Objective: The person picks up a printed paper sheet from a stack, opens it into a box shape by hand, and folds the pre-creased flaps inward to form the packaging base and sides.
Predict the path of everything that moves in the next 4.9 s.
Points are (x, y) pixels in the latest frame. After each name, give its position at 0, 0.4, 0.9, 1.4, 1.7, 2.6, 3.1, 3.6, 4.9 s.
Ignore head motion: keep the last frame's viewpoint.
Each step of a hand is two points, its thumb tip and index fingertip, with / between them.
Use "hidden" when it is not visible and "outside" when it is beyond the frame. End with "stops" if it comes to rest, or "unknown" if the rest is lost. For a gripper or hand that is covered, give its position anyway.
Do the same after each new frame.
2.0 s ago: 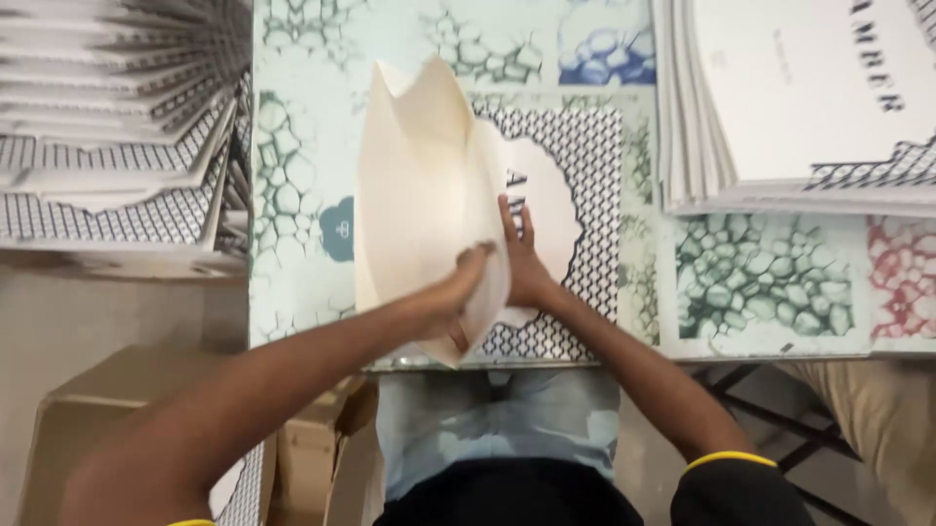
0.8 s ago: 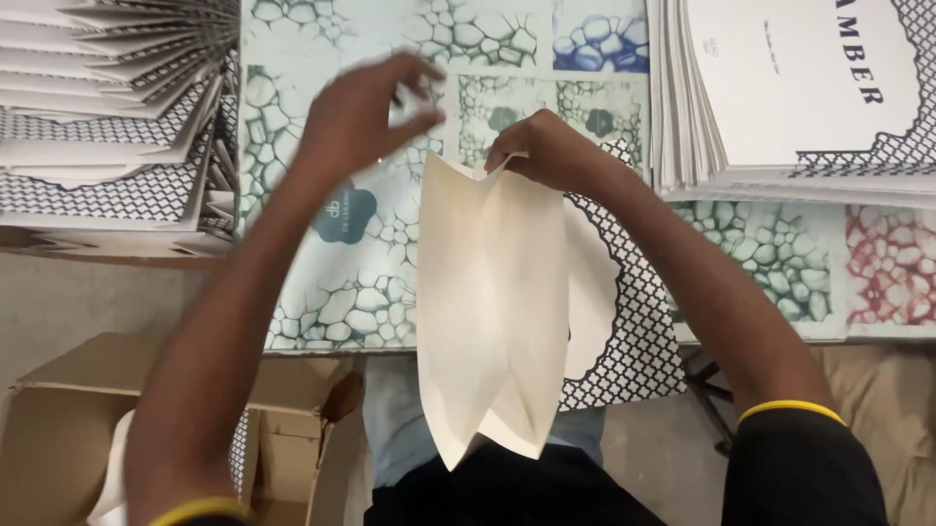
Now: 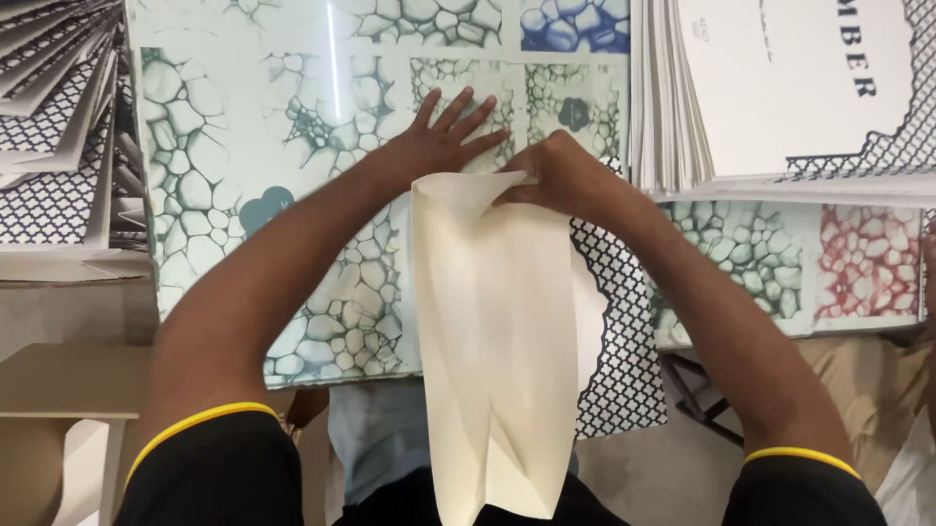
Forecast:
white AMBER paper bag with black lattice print: (519, 324) (523, 329) (526, 328) (511, 337) (510, 333) (497, 322) (492, 312) (497, 306) (503, 300)
left hand: (476, 190)/(507, 130) (433, 158)/(439, 201) (419, 151)/(436, 207) (401, 166)/(412, 176) (484, 293)/(481, 229) (459, 246)/(454, 197) (458, 244)/(485, 187) (459, 236)/(481, 177) (486, 243)/(446, 194)
right hand: (504, 205)/(491, 184) (511, 206)/(499, 182) (506, 204)/(500, 180) (497, 201)/(512, 177) (498, 194)/(525, 175) (486, 182)/(507, 162) (491, 172)/(499, 151) (488, 171)/(493, 158) (495, 168)/(486, 163)

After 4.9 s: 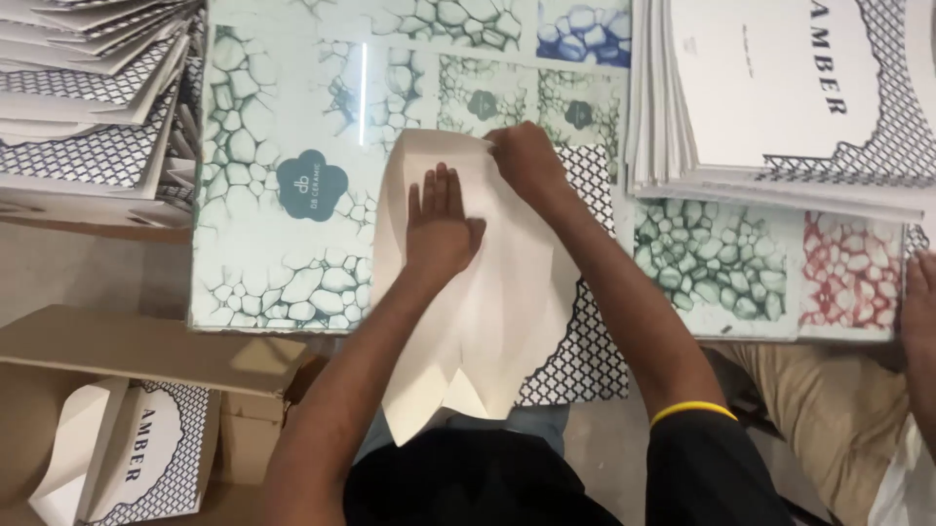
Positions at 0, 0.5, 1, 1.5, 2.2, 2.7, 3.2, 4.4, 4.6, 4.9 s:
white AMBER paper bag with black lattice print: (494, 275) (490, 246) (497, 191) (508, 190) (504, 189) (504, 214) (500, 214) (496, 201) (496, 198) (483, 210)
left hand: (481, 221)/(448, 175) (451, 408)/(454, 319) (442, 303)/(456, 275) (454, 310)/(459, 305) (456, 345)/(468, 302) (453, 344)/(466, 307) (448, 343)/(458, 301) (414, 339)/(414, 341) (403, 330)/(405, 333) (414, 327)/(405, 298)
right hand: (492, 152)/(485, 148) (501, 119)/(499, 105) (531, 227)/(529, 194) (472, 306)/(476, 287) (482, 315)/(500, 282) (494, 346)/(494, 342) (488, 349)/(486, 347) (480, 335)/(480, 340) (483, 325)/(480, 323) (464, 331)/(467, 301)

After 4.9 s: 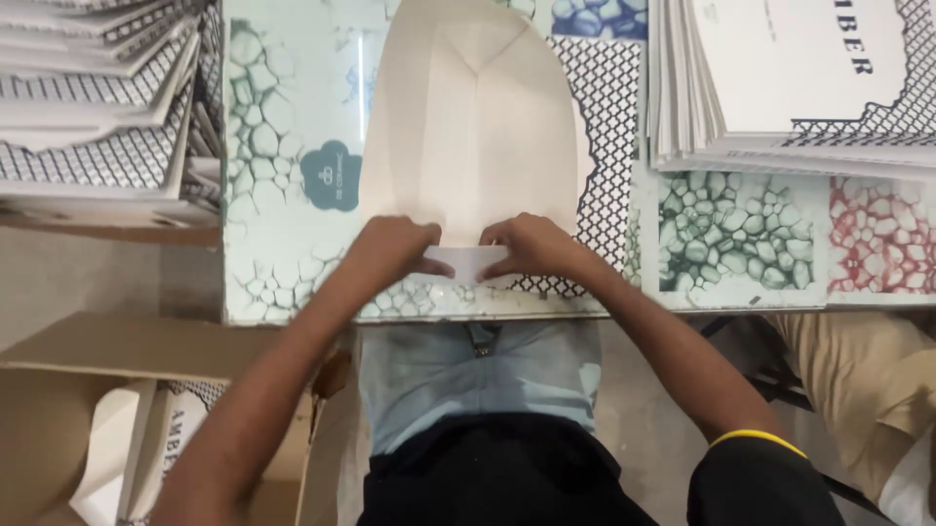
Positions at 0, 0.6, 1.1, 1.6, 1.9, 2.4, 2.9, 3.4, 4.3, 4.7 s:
white AMBER paper bag with black lattice print: (500, 153) (500, 142) (506, 146) (501, 155) (507, 187) (503, 221) (506, 227) (503, 219) stops
left hand: (437, 277)/(426, 250) (465, 225)/(466, 183) (477, 217)/(473, 185) (477, 228)/(477, 182) (486, 269)/(488, 224) (483, 173)/(491, 151) (498, 146)/(497, 120) (454, 152)/(461, 92) (490, 157)/(496, 93) (439, 153)/(439, 100)
right hand: (487, 280)/(488, 250) (487, 216)/(484, 187) (490, 218)/(490, 192) (478, 235)/(489, 188) (512, 89)/(510, 48) (518, 101)/(512, 93) (524, 124)/(506, 102) (505, 160)/(514, 97) (492, 165)/(510, 96) (502, 165)/(527, 95)

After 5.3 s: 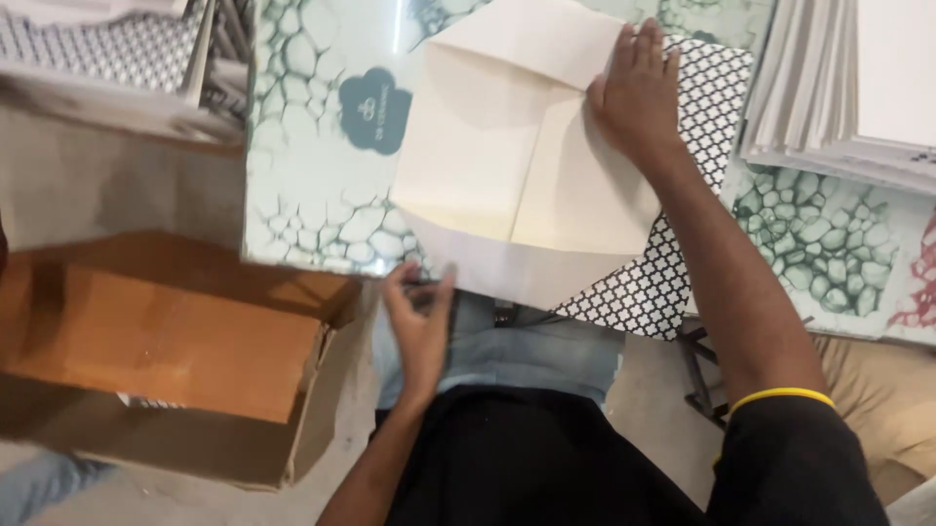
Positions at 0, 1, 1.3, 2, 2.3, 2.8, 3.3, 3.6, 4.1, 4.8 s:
white AMBER paper bag with black lattice print: (559, 172) (575, 206) (593, 201) (577, 187) (604, 187) (596, 163) (582, 180) (571, 189) (528, 183) (537, 172)
left hand: (447, 277)/(413, 260) (456, 289)/(430, 249) (471, 264)/(490, 225) (465, 143)/(485, 185) outside (477, 174)/(468, 209) (547, 316)/(515, 271) (510, 312)/(499, 279) (453, 313)/(458, 271) (446, 264)/(472, 222)
right hand: (595, 80)/(630, 22) (505, 104)/(520, 60) (528, 56)/(545, 33) (518, 68)/(523, 20) (550, 64)/(578, 10) (530, 28)/outside (612, 50)/(613, 45) (664, 109)/(628, 76) (623, 123)/(606, 90) (586, 59)/(602, 28)

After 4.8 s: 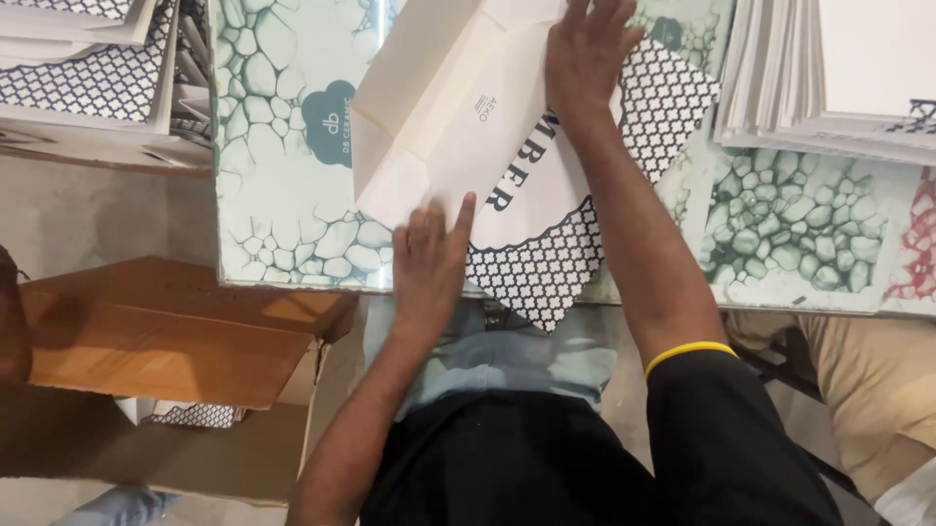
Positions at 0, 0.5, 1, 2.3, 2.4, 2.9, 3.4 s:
white AMBER paper bag with black lattice print: (526, 139) (547, 136) (561, 121) (518, 192) (512, 175) (465, 143) (429, 169)
left hand: (442, 240)/(465, 194) (448, 210)/(435, 218) (565, 254)/(554, 272) (491, 331)/(448, 306) (498, 330)/(452, 298) (434, 327)/(415, 305) (460, 312)/(470, 297)
right hand: (567, 20)/outside (447, 171)/(468, 93) (456, 196)/(473, 112) (604, 114)/(571, 95) (632, 109)/(578, 92) (616, 155)/(594, 122) (519, 231)/(502, 202)

